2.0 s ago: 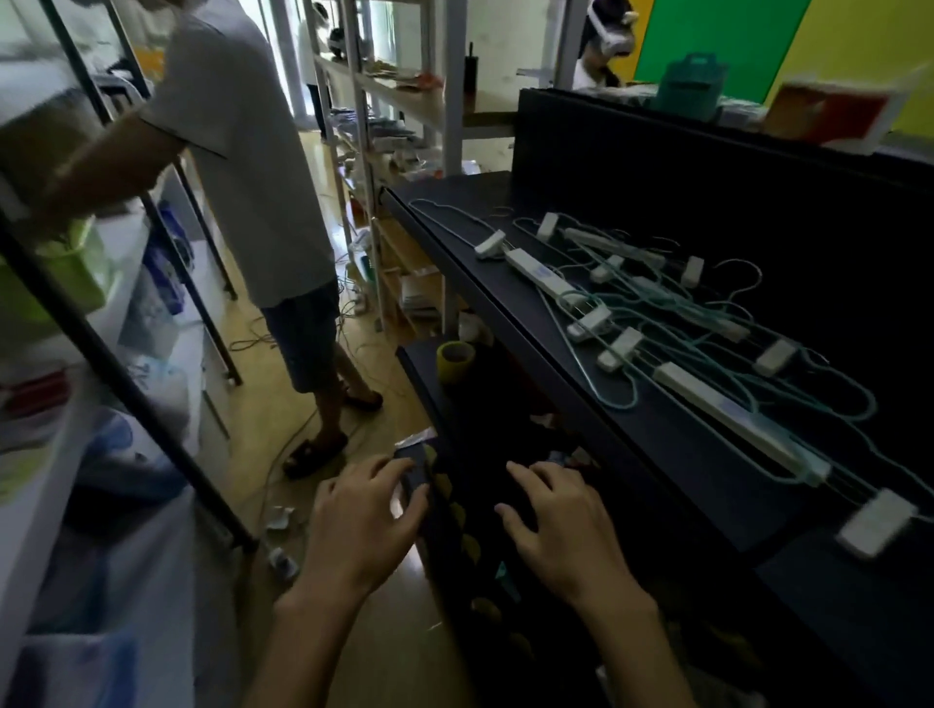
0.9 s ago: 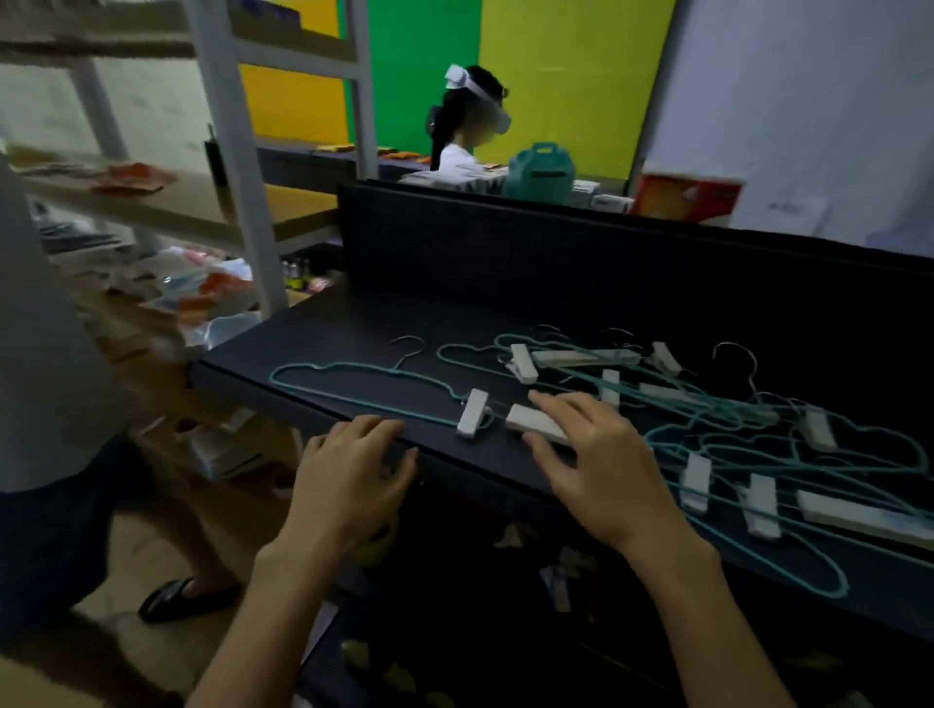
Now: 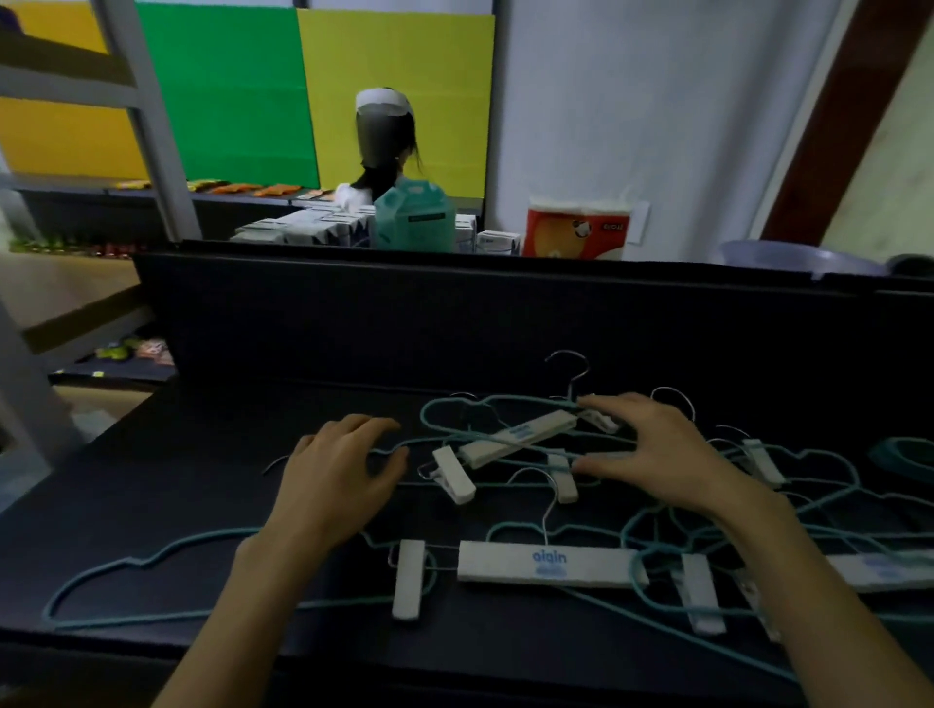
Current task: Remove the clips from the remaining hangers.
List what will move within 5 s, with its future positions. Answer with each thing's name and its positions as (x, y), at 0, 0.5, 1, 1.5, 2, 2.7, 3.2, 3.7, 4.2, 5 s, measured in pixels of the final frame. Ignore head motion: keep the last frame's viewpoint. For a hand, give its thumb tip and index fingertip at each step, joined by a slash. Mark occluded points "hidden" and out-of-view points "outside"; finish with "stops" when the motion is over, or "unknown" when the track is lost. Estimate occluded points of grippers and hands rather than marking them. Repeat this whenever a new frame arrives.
teal wire hanger: (555, 435) (631, 423) (669, 443) (784, 596) outside outside outside outside outside outside
white clip hanger: (518, 436) (523, 434) (505, 417) (596, 470) outside outside outside (865, 409) (888, 397) outside
left hand: (406, 446)/(399, 415) (500, 430)/(494, 405) (499, 422)/(493, 405) (581, 492)/(577, 448) outside outside outside (926, 434)/(893, 404) outside/(921, 393) outside
right hand: (569, 464)/(572, 394) (634, 462)/(650, 378) (673, 491)/(694, 395) (793, 672)/(875, 545) outside outside outside outside outside outside

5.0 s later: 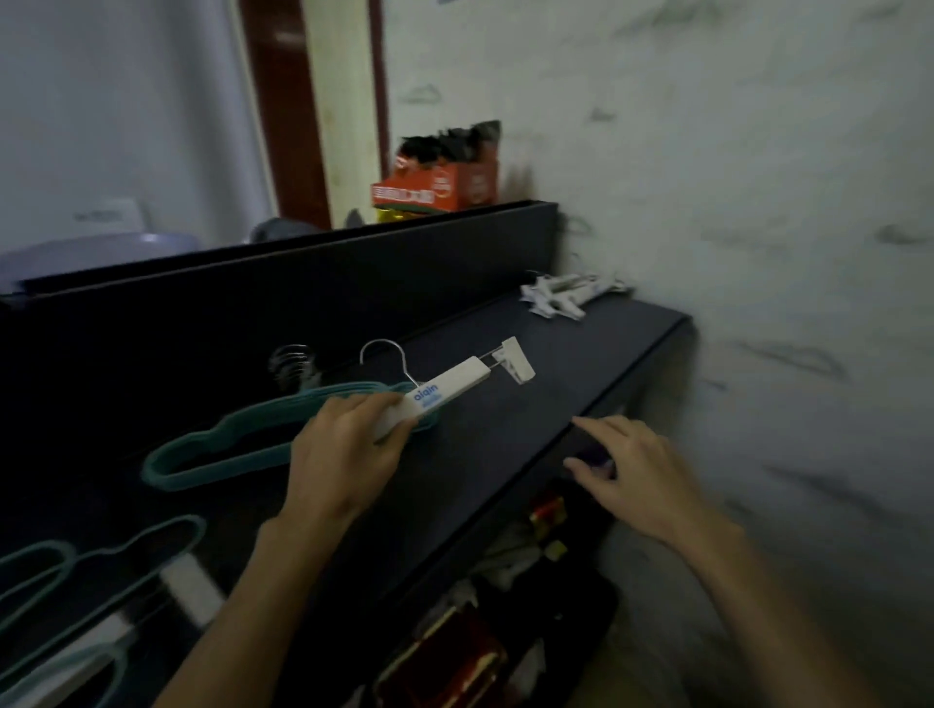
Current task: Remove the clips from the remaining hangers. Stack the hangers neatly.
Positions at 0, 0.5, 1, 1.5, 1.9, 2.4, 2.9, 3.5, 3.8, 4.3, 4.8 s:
white clip hanger: (419, 400) (618, 393) (650, 367) (608, 314) (595, 312) (597, 308) (595, 304) (595, 304) hidden hidden hidden
left hand: (410, 424)/(399, 396) (635, 401)/(624, 379) (672, 368)/(658, 351) (622, 304)/(613, 298) (608, 313)/(601, 307) (612, 313)/(603, 303) (636, 339)/(610, 329) (603, 524)/(564, 515) outside unknown
right hand: (565, 460)/(573, 418) (761, 461)/(762, 439) (770, 401)/(767, 380) (701, 308)/(699, 295) (668, 293)/(665, 274) (687, 294)/(679, 276) (650, 317)/(634, 295) (627, 453)/(591, 419) (600, 653)/(539, 604) outside unknown

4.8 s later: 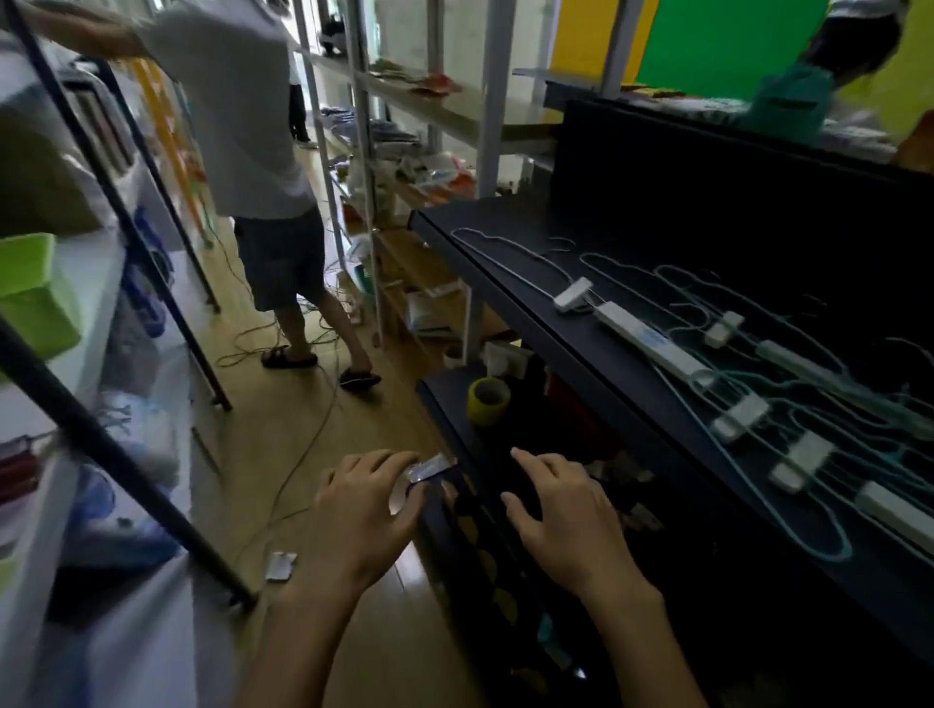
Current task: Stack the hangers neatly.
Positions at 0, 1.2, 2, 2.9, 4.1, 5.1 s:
teal wire hanger: (511, 263) (511, 263) (514, 246) (488, 217) (494, 225) (537, 237)
white clip hanger: (652, 343) (646, 330) (642, 303) (591, 215) (592, 211) (656, 264)
left hand: (422, 486)/(417, 464) (535, 277)/(539, 258) (523, 263)/(553, 249) (495, 230)/(529, 216) (506, 241)/(531, 225) (539, 259)/(571, 240)
right hand: (504, 485)/(514, 434) (630, 323)/(661, 299) (628, 304)/(640, 282) (582, 219)/(595, 194) (581, 202)/(601, 201) (633, 255)/(668, 232)

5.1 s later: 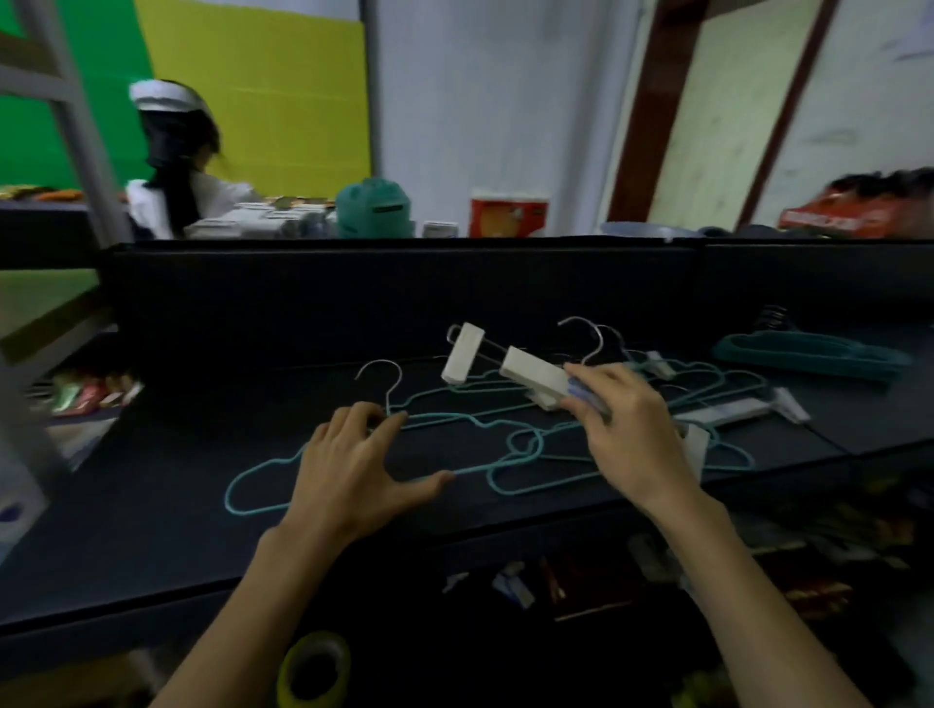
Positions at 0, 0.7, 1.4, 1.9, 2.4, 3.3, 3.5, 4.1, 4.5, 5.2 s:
teal wire hanger: (387, 455) (742, 454) (804, 369) (782, 350) (772, 354) (759, 346) stops
white clip hanger: (579, 391) outside outside outside outside outside outside outside outside outside
left hand: (446, 475)/(399, 424) (865, 488)/(774, 432) (907, 382)/(834, 346) (872, 346)/(813, 319) (873, 352)/(818, 325) outside outside outside outside outside
right hand: (564, 398)/(564, 361) outside outside outside outside outside outside outside outside outside

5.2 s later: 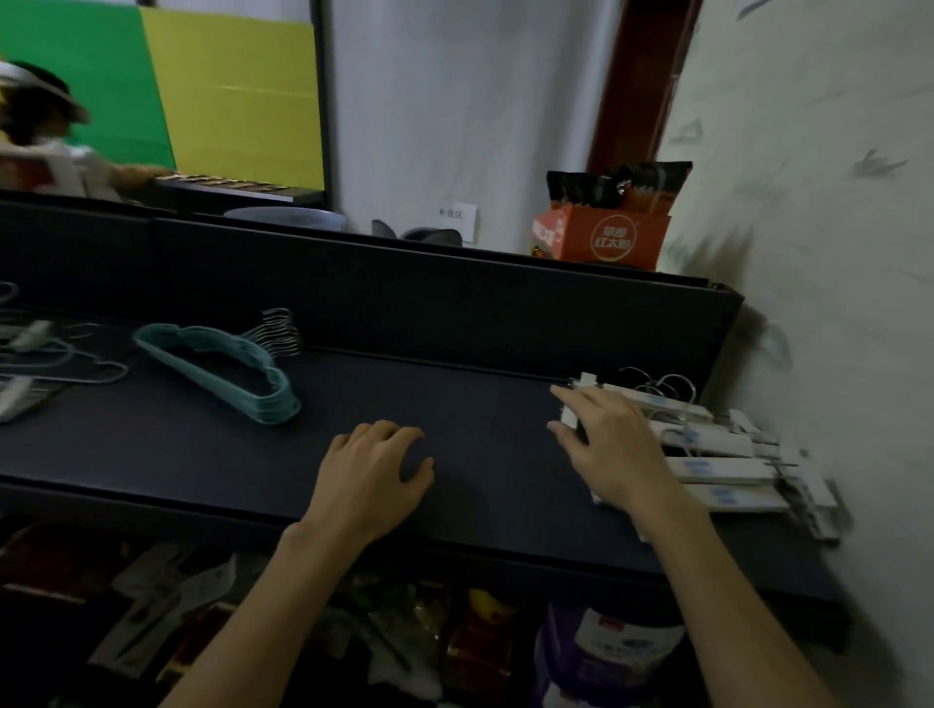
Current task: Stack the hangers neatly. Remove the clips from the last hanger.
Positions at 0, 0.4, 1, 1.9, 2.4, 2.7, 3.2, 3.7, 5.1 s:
left hand: (434, 454)/(423, 421) (237, 496)/(226, 460) outside outside outside outside outside outside outside
right hand: (551, 420)/(554, 382) (313, 448)/(324, 400) outside outside outside outside outside outside outside

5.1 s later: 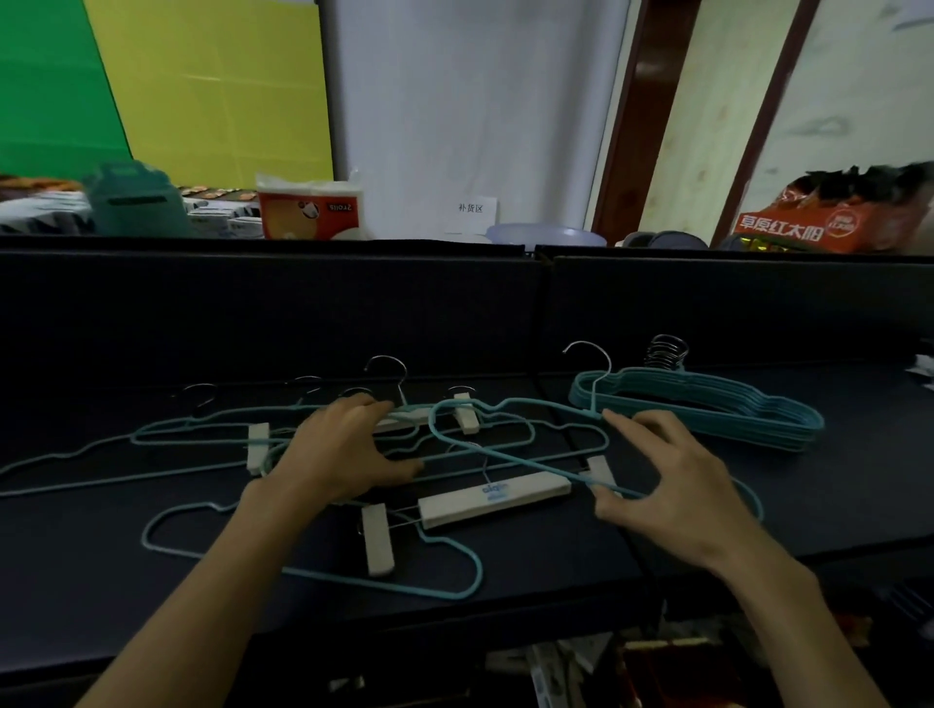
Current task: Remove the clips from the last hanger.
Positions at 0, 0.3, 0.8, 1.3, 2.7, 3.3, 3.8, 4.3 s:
teal wire hanger: (587, 453) (587, 458) (878, 591) outside (707, 390) (722, 390) hidden hidden
teal wire hanger: (401, 435) (417, 417) (605, 460) (714, 455) (613, 326) (696, 374) (711, 385) (768, 394)
left hand: (426, 461)/(396, 394) (433, 442)/(408, 373) (643, 507)/(606, 410) (771, 491)/(712, 407) (624, 352)/(577, 313) (706, 398)/(677, 338) (710, 409)/(684, 353) (723, 472)/(674, 424)
right hand: (588, 492)/(601, 404) (586, 504)/(606, 410) (886, 657)/outside outside (712, 411)/(708, 364) (841, 421)/(846, 383) (851, 422)/(852, 380) (802, 446)/(783, 394)

